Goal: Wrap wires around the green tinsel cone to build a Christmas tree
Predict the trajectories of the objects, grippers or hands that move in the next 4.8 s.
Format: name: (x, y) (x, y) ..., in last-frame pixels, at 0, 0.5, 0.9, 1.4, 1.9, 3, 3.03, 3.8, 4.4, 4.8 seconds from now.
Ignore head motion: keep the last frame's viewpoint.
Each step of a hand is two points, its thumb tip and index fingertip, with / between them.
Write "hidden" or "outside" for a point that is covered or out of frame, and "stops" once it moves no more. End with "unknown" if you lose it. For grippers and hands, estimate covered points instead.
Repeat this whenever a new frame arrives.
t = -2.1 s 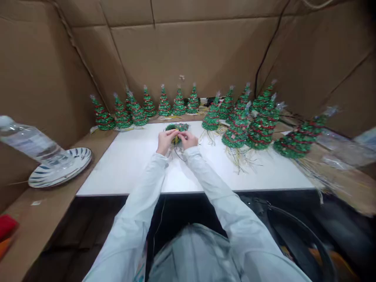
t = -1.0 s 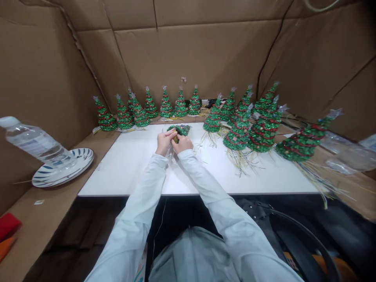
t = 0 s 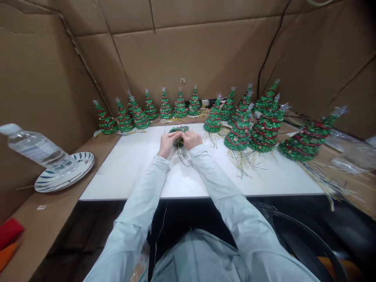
right hand: (183, 134)/(182, 137) (191, 136)/(194, 136) (187, 154)/(180, 153) (182, 143)/(180, 142) (182, 144)/(180, 144) (185, 137)/(184, 137) (186, 138)/(185, 138) (185, 133)/(184, 132) (186, 132)/(184, 132) (184, 136)/(182, 130)

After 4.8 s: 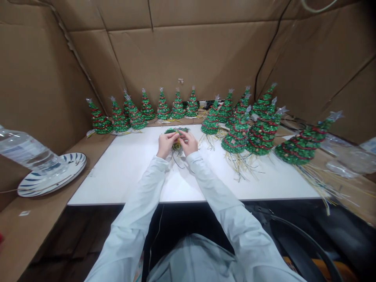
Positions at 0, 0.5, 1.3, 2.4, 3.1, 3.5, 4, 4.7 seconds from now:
left hand: (180, 134)/(180, 133) (179, 135)/(178, 134) (176, 135)/(176, 135) (172, 133)/(172, 134) (174, 134)/(173, 134) (175, 135)/(175, 134) (172, 135)/(173, 135) (172, 136)/(173, 135)
right hand: (180, 138)/(179, 131) (178, 137)/(178, 138) (179, 138)/(177, 138) (176, 144)/(176, 143) (176, 140)/(174, 138) (177, 140)/(174, 138) (170, 140)/(173, 139) (172, 139)/(171, 140)

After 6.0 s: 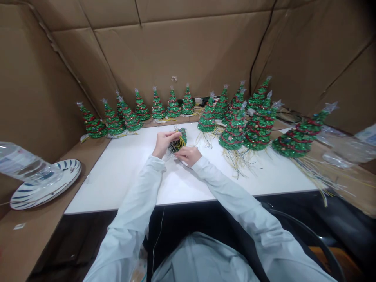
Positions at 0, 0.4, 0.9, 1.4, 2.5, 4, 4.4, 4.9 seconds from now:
green tinsel cone tree with wires: (178, 140) (178, 138) (181, 138) (181, 139) (173, 139) (170, 135) stops
left hand: (181, 134)/(181, 133) (183, 139)/(183, 138) (186, 142)/(186, 141) (186, 140)/(185, 140) (165, 130)/(167, 131) (178, 141)/(178, 138) stops
right hand: (175, 156)/(173, 155) (182, 149)/(181, 149) (182, 149)/(179, 150) (190, 143)/(191, 148) (183, 150)/(181, 151) (177, 138)/(176, 139) (177, 138)/(175, 137) (175, 142)/(171, 135)

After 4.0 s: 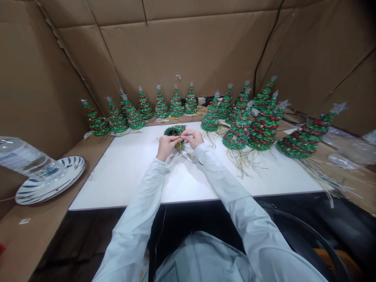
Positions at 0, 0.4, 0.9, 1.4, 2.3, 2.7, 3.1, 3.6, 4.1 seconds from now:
left hand: (182, 140)/(182, 137) (182, 140)/(182, 136) (181, 137)/(181, 135) (181, 138)/(181, 136) (180, 139)/(180, 136) (180, 140)/(181, 142) (181, 142)/(184, 145) (182, 145)/(188, 143) (182, 142)/(186, 142)
right hand: (181, 137)/(180, 138) (181, 137)/(179, 137) (179, 141)/(175, 134) (179, 141)/(176, 135) (178, 141)/(176, 136) (179, 137)/(175, 137) (180, 144)/(186, 146) (187, 142)/(188, 144) (187, 142)/(186, 139)

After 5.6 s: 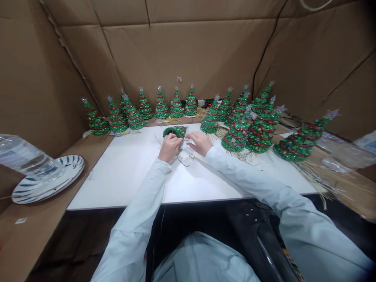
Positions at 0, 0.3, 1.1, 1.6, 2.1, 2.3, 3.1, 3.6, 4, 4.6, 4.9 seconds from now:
left hand: (182, 143)/(184, 142) (182, 144)/(184, 143) (181, 142)/(182, 142) (179, 140)/(181, 141) (180, 141)/(181, 140) (179, 140)/(181, 140) (181, 141)/(183, 140) (147, 132)/(145, 120) (149, 135)/(153, 129) (165, 135)/(170, 131) (168, 134)/(173, 122)
right hand: (187, 143)/(186, 140) (187, 141)/(186, 144) (186, 141)/(184, 143) (183, 141)/(184, 137) (182, 139)/(183, 142) (183, 136)/(184, 142) (183, 140)/(185, 143) (187, 140)/(188, 142) (182, 140)/(183, 141) (182, 138)/(178, 137) (181, 138)/(178, 135)

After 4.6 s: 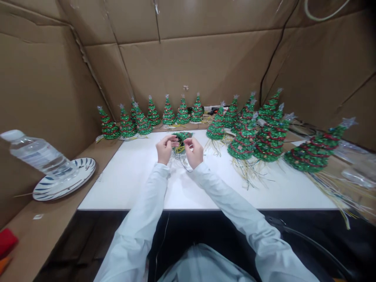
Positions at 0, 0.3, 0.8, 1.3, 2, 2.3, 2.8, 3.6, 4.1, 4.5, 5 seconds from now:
left hand: (170, 142)/(175, 138) (173, 141)/(178, 129) (185, 151)/(186, 133) (189, 154)/(191, 137) (201, 159)/(203, 141) (200, 157)/(205, 141) stops
right hand: (186, 145)/(182, 144) (186, 145)/(183, 141) (184, 147)/(183, 146) (184, 147)/(184, 146) (202, 140)/(198, 133) (206, 137)/(200, 133) stops

